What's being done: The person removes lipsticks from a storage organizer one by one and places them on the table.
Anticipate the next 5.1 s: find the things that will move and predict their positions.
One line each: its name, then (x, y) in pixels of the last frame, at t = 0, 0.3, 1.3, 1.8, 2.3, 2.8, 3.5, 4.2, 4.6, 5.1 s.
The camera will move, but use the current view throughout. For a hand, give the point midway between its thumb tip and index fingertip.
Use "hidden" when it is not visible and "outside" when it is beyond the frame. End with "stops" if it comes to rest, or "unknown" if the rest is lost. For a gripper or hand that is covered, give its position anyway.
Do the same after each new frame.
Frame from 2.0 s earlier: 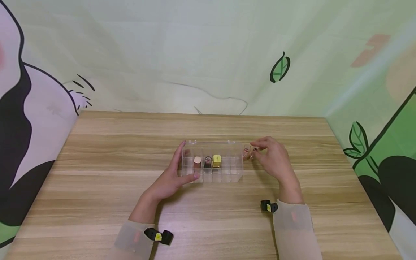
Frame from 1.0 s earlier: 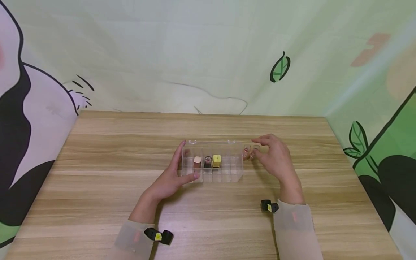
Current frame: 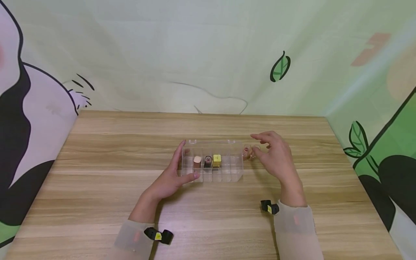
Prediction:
right hand: (247, 141) (245, 141) (239, 141) (234, 144) (229, 146) (224, 148) (218, 152) (216, 154) (215, 156) (213, 157)

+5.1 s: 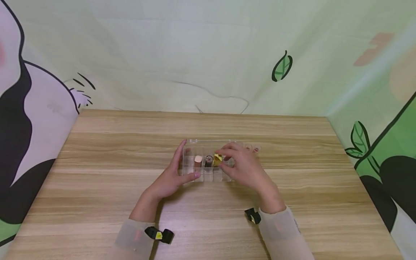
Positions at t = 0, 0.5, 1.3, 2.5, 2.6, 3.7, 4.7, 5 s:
square gold lipstick: (218, 160) (218, 160) (218, 160) (219, 160) (219, 160) (220, 157) (224, 154) (227, 152)
right hand: (214, 157) (213, 157) (212, 157) (214, 156) (214, 155) (217, 152) (223, 149) (226, 147)

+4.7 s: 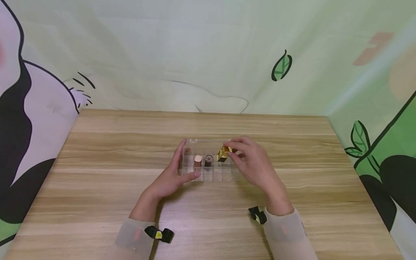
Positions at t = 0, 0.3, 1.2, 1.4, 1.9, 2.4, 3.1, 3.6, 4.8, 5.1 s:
square gold lipstick: (224, 154) (227, 152) (239, 146) (241, 145) (250, 141) (258, 140) (267, 140) (269, 141) (270, 145) (268, 145)
right hand: (222, 149) (226, 147) (239, 140) (243, 139) (251, 137) (259, 134) (267, 133) (269, 134) (267, 138) (267, 139)

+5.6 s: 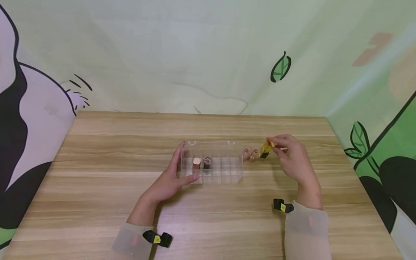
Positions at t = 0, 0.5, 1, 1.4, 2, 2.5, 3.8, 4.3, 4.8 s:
right hand: (264, 142) (263, 143) (261, 145) (260, 146) (260, 146) (260, 146) (262, 140) (256, 138) (249, 139)

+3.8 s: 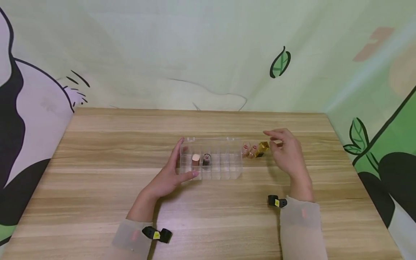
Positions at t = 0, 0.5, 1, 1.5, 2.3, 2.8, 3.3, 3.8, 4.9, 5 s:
right hand: (261, 136) (255, 135) (248, 135) (241, 138) (233, 140) (228, 143) (221, 146) (214, 150) (204, 156) (203, 156)

